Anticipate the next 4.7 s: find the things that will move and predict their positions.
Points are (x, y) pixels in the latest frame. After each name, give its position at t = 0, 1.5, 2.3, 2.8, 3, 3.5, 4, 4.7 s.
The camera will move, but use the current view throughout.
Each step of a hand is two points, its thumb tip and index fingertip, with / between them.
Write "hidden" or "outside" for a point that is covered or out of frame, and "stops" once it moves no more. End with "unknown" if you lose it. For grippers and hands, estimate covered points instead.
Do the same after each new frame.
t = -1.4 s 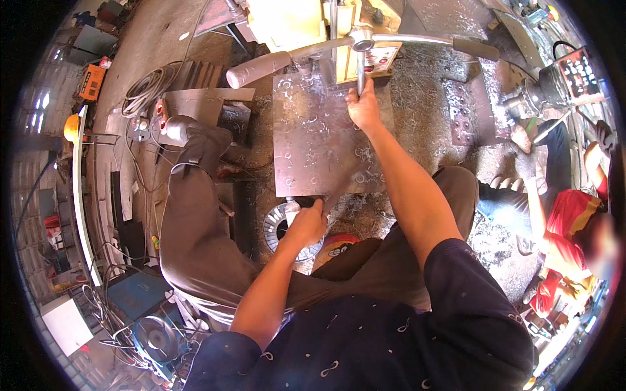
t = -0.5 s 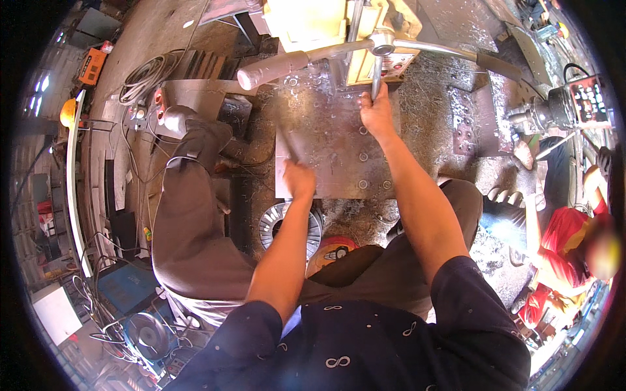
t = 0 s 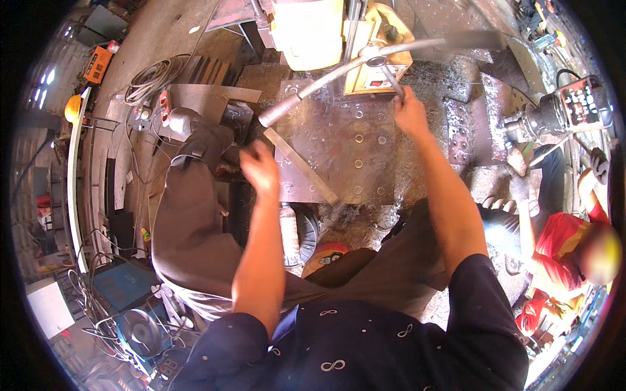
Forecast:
yellow magnetic drill with feed handle: (337, 41) (331, 70) (343, 71) stops
left hand: (259, 141)/(255, 145) (353, 15)/outside (371, 16)/outside (370, 16)/outside (366, 21)/outside (367, 22)/outside (373, 20)/outside (370, 20)/outside
right hand: (396, 98)/(399, 87) (434, 56)/(431, 43) (442, 43)/(443, 28) (430, 42)/(439, 31) (420, 38)/(440, 28) (415, 35)/(405, 37) (412, 36)/(402, 40) (407, 34)/(399, 41)

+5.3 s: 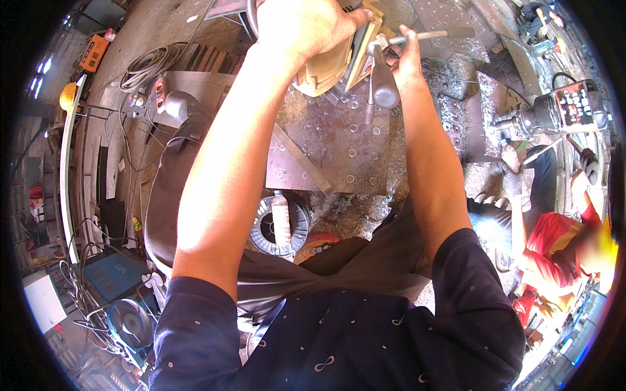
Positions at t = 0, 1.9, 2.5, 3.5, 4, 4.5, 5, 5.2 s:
yellow magnetic drill with feed handle: (335, 63) (349, 57) (326, 60) (337, 48) (337, 51) (342, 49) stops
left hand: (365, 10)/outside outside (364, 7)/outside (365, 17)/outside stops
right hand: (402, 28)/(390, 36) (464, 22)/(463, 31) (346, 94)/(336, 79) (351, 106)/(339, 92) (348, 108)/(337, 95) (342, 109)/(334, 99) (338, 111)/(331, 102) (337, 112)/(331, 103)

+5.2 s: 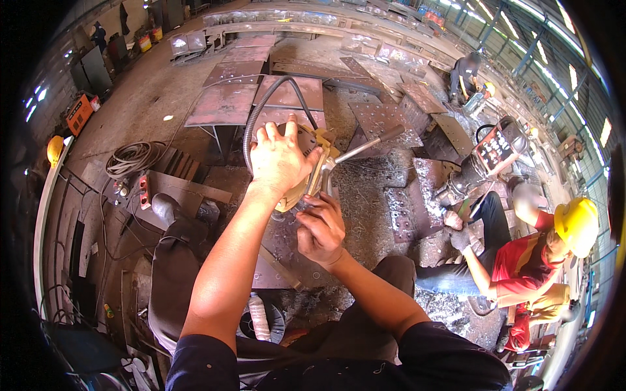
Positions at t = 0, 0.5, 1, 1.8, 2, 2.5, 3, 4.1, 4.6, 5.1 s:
yellow magnetic drill with feed handle: (305, 178) (306, 179) (305, 178) (303, 181) (302, 183) (298, 181) (298, 171) (290, 157) (289, 174) (266, 166)
left hand: (317, 152)/(288, 115) (316, 151)/(288, 115) (316, 151)/(287, 115) (317, 152)/(287, 116) (320, 150)/(288, 114) (319, 145)/(283, 113) (325, 121)/(288, 96) (302, 128)/(276, 81) (301, 136)/(260, 107) (266, 132)/(235, 91)
right hand: (305, 222)/(300, 217) (305, 224)/(300, 218) (303, 225)/(300, 220) (302, 227)/(298, 222) (303, 226)/(298, 221) (391, 111)/(394, 99) (339, 175)/(334, 171) (359, 169)/(379, 173) (349, 153)/(362, 138) (339, 169)/(355, 163)

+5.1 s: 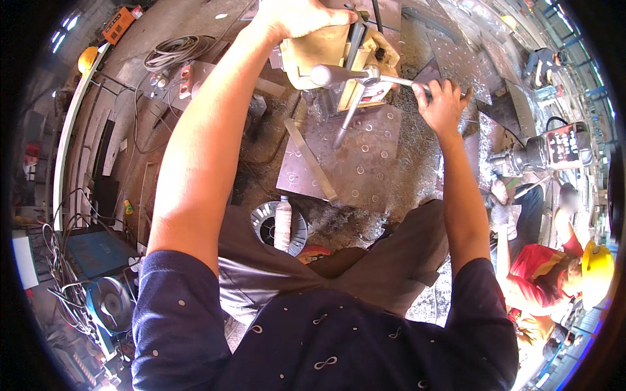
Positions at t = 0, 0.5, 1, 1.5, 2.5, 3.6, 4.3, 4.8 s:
left hand: (351, 17)/outside (352, 27)/outside (350, 33)/outside (349, 36)/outside (345, 26)/outside (342, 34)/outside stops
right hand: (415, 87)/(432, 88) (398, 103)/(406, 96) (421, 87)/(423, 79) (431, 82)/(430, 74) (411, 104)/(412, 98) (430, 93)/(428, 85) stops

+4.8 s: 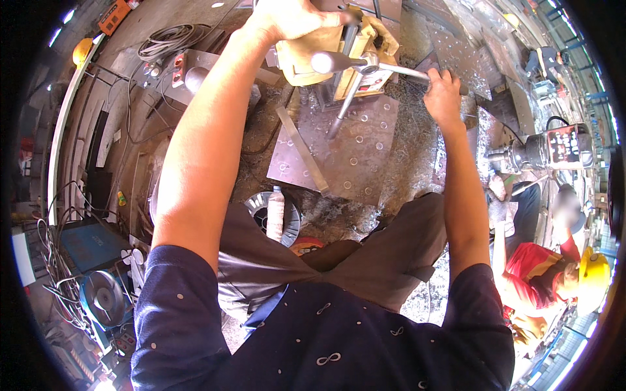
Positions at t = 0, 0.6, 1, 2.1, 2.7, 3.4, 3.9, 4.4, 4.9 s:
right hand: (433, 84)/(429, 74) (431, 79)/(427, 69) (425, 84)/(422, 73) (419, 66)/(441, 62) (415, 60)/(409, 62) (412, 58)/(406, 66) (413, 59)/(407, 66) (413, 59)/(408, 68) (402, 73)/(408, 78)

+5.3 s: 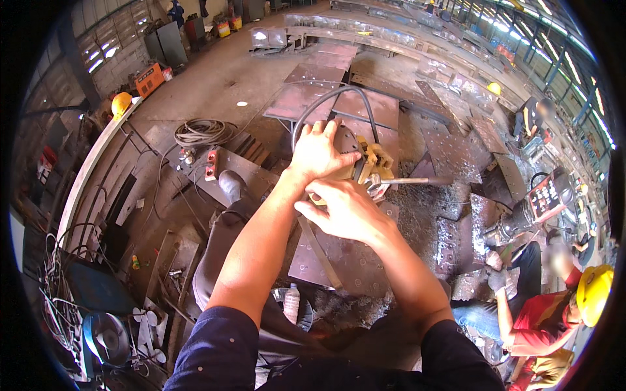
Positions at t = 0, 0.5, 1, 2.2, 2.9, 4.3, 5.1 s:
yellow magnetic drill with feed handle: (352, 164) (329, 178) (317, 189) (336, 171) (339, 176) (331, 177) (326, 173)
plastic water bottle: (291, 304) (291, 304) (290, 303) (325, 280) (324, 291) (283, 296) hidden
left hand: (355, 158)/(334, 119) (254, 220)/(256, 217) (299, 315)/(284, 309) (332, 271)/(319, 272) (331, 281)/(318, 280) (290, 306)/(289, 305) (309, 300)/(301, 293)
right hand: (304, 205)/(314, 192) (291, 215)/(300, 199) (292, 219)/(300, 200) (291, 210)/(303, 196) (291, 215)/(304, 201) (291, 217)/(303, 206) (295, 218)/(305, 204)

